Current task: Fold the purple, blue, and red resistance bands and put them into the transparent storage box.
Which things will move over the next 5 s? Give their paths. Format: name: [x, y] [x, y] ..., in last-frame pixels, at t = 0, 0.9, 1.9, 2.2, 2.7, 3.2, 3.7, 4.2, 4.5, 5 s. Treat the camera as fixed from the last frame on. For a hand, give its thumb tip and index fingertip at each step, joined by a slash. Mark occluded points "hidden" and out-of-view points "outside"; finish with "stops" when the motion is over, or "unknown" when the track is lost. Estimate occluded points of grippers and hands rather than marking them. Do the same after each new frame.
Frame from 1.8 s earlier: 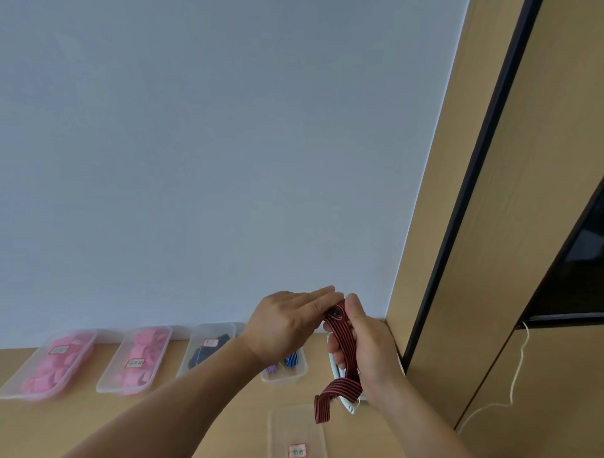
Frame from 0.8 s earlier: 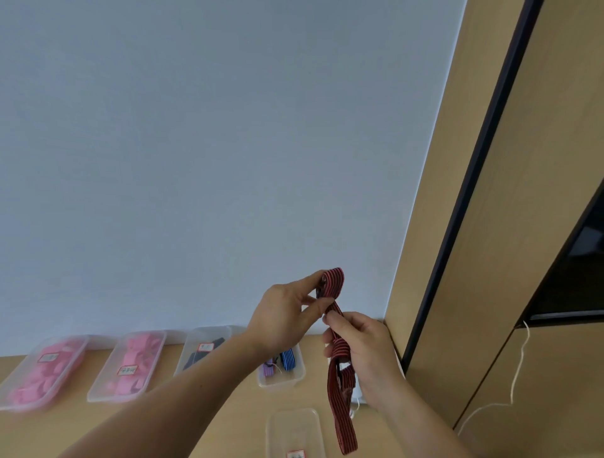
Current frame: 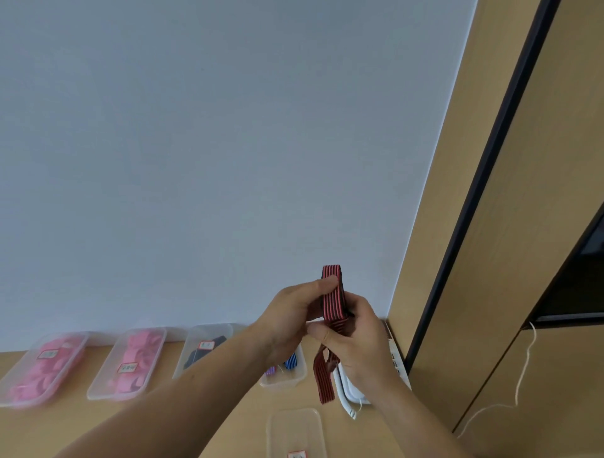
red striped elastic band with hooks: [333, 304] [335, 288] [334, 290] [339, 300] [352, 324] [357, 317] [347, 306] [331, 292] [326, 296] [319, 296]
left hand: [337, 284]/[344, 298] [330, 264]/[338, 276] [335, 292]/[339, 270] [326, 308]/[337, 276] [331, 315]/[357, 309] [326, 294]/[325, 258] [344, 292]/[352, 312] [327, 290]/[334, 292] [332, 288]/[334, 293] [320, 276]/[323, 289]
right hand: [308, 324]/[325, 293] [341, 332]/[347, 316] [348, 299]/[332, 326] [352, 288]/[344, 320] [350, 296]/[357, 331] [364, 291]/[352, 320] [352, 304]/[355, 332] [337, 313]/[348, 340] [330, 319]/[348, 343] [330, 312]/[344, 341]

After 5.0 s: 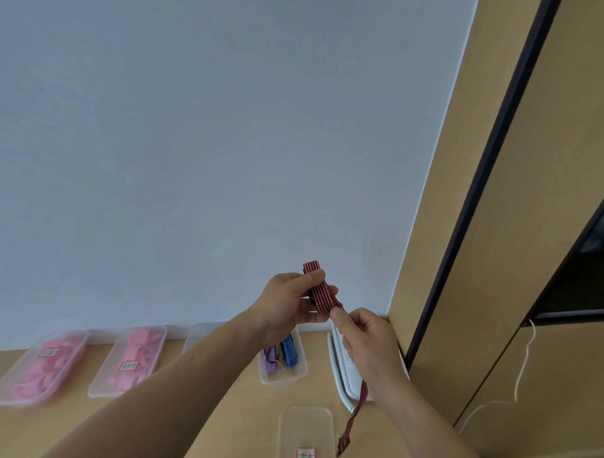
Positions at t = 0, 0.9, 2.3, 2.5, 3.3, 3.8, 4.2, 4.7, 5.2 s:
red striped elastic band with hooks: [321, 293] [331, 292] [339, 312] [338, 311] [334, 286] [339, 313] [330, 301] [278, 315] [268, 334]
left hand: [322, 273]/[325, 286] [331, 302]/[334, 272] [327, 305]/[338, 281] [315, 304]/[337, 270] [336, 293]/[335, 256] [315, 306]/[347, 290] [319, 291]/[332, 288] [269, 309]/[274, 314] [259, 330]/[267, 329]
right hand: [332, 309]/[346, 337] [352, 287]/[332, 326] [350, 292]/[330, 329] [349, 295]/[333, 328] [335, 315]/[329, 330] [355, 299]/[321, 321] [335, 308]/[324, 298] [271, 336]/[280, 308] [279, 329]/[273, 320]

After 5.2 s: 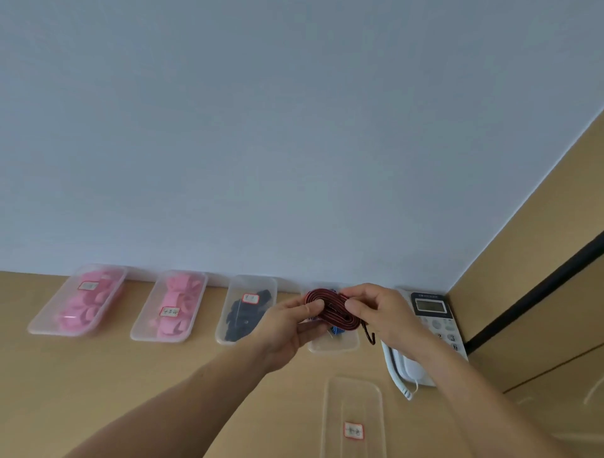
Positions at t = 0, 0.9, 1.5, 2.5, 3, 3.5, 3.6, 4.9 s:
red striped elastic band with hooks: [332, 310] [329, 337] [334, 334] [337, 332] stops
left hand: [324, 305]/[330, 302] [325, 346]/[318, 324] [327, 347]/[319, 343] [328, 345]/[321, 318] [327, 345]/[325, 320] [329, 343]/[318, 311] [330, 344]/[321, 311] [331, 334]/[320, 301]
right hand: [346, 306]/[340, 296] [330, 330]/[323, 327] [336, 333]/[324, 321] [328, 307]/[326, 306] [330, 303]/[325, 293] [329, 302]/[323, 293] [331, 306]/[325, 292] [345, 318]/[346, 292]

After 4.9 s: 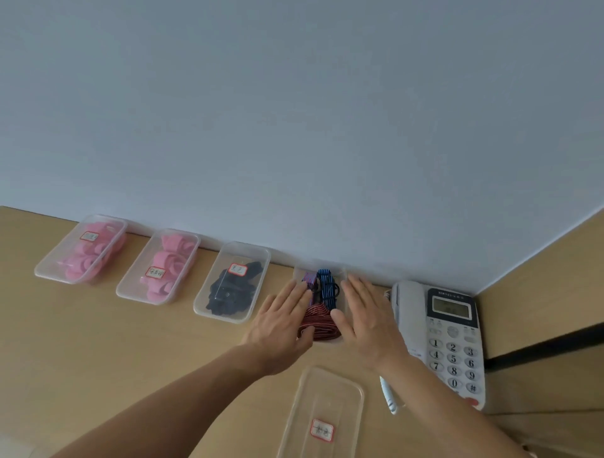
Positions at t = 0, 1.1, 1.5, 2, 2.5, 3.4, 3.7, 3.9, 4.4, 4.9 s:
clear plastic lid with label: [323, 420] [320, 432] [321, 386] [320, 296] [320, 303] [321, 312] [322, 314] [321, 315] [321, 312] [320, 308]
left hand: [313, 324]/[309, 284] [262, 395]/[277, 349] [282, 345]/[290, 314] [288, 286]/[289, 295] [290, 287]/[291, 291] [329, 305]/[321, 270] [331, 310]/[321, 273] [332, 314]/[320, 278] [328, 302]/[323, 266] [327, 300]/[323, 267]
right hand: [332, 309]/[343, 277] [293, 439]/[358, 435] [316, 377]/[335, 372] [319, 284]/[332, 284] [333, 282]/[347, 285] [332, 292]/[345, 297] [349, 270]/[349, 287] [346, 271]/[346, 284] [345, 290]/[339, 301] [338, 332]/[337, 338]

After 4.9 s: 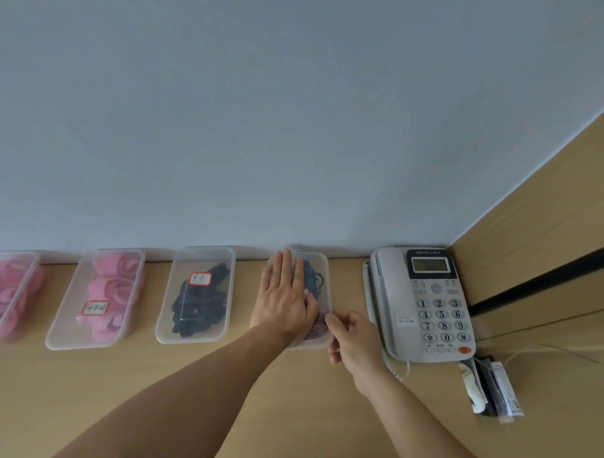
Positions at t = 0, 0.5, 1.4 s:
right hand: [326, 319]/[326, 325] [322, 331]/[326, 323] [323, 303]/[321, 310]

